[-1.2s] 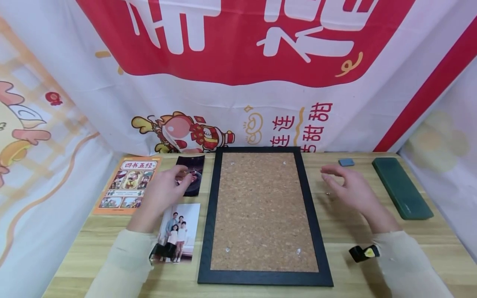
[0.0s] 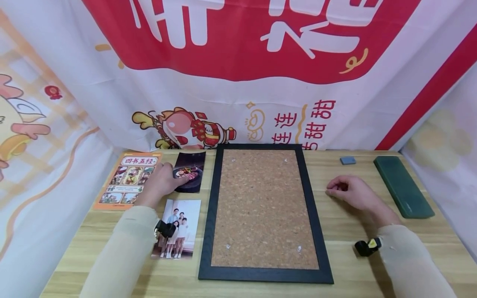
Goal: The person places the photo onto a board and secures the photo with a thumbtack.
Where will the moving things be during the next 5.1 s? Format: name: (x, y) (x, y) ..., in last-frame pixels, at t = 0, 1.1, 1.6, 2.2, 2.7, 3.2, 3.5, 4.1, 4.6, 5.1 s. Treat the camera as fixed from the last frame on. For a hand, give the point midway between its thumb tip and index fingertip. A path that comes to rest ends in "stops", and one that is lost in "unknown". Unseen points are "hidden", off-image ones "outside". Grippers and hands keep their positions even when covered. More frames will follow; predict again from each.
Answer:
dark steak photo: (189, 172) (187, 173) (189, 168) (212, 168) (231, 168) (242, 169) (250, 170) (258, 171) stops
small thumbtack: (326, 192) (326, 186) (326, 176) (312, 167) (298, 163) (292, 158) (286, 158) (273, 154) (262, 155) (260, 156)
left hand: (177, 174) (172, 164) (174, 160) (196, 158) (215, 159) (226, 161) (234, 162) (243, 165) stops
right hand: (322, 189) (323, 184) (322, 174) (307, 165) (295, 159) (288, 157) (282, 155) (271, 153) (260, 154) (257, 153)

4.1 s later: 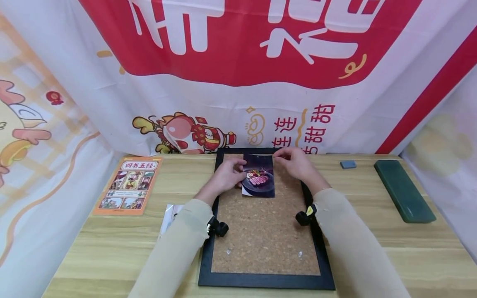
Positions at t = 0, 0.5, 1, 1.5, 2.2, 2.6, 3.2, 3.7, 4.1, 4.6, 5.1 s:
small thumbtack: (274, 158) (262, 159) stops
left hand: (243, 169) (244, 170) (244, 170) (244, 171) (244, 171) (244, 171) (244, 171) (243, 170) (237, 170) (215, 173) (197, 185)
right hand: (271, 157) (260, 158) (257, 157) (255, 158) (256, 158) (257, 159) (258, 159) (259, 160) (262, 159) (278, 162) (302, 173)

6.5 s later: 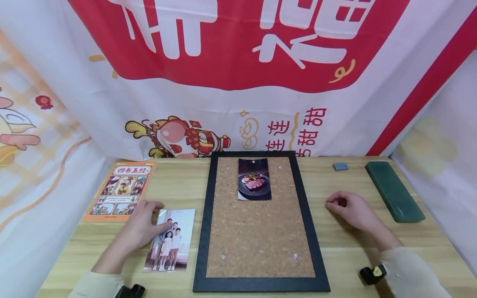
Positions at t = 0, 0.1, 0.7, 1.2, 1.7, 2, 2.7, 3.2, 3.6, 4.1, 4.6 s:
family portrait photo: (170, 240) (170, 240) (169, 241) (166, 240) (163, 239) (162, 236) (178, 228) (198, 227) (210, 227) (221, 228) (236, 231)
small thumbtack: (326, 206) (326, 206) (327, 204) (327, 201) (321, 206) (320, 202) (316, 198) (307, 202) (298, 201) (289, 201) (282, 202)
left hand: (165, 214) (165, 215) (162, 215) (157, 210) (150, 206) (146, 202) (156, 196) (175, 195) (190, 195) (206, 197) (219, 199)
right hand: (323, 204) (323, 204) (324, 201) (322, 197) (318, 203) (318, 201) (313, 197) (303, 197) (296, 196) (287, 196) (278, 198)

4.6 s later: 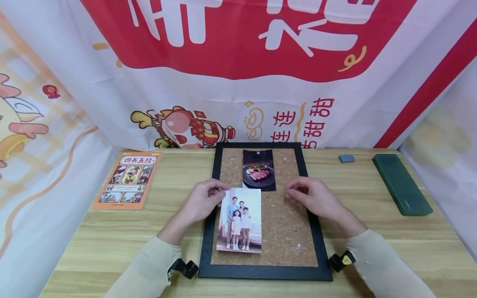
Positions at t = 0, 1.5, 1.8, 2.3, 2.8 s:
family portrait photo: (240, 219) (260, 225) stops
small thumbtack: (286, 194) (260, 198) stops
left hand: (224, 190) (245, 201) stops
right hand: (283, 190) (257, 196) stops

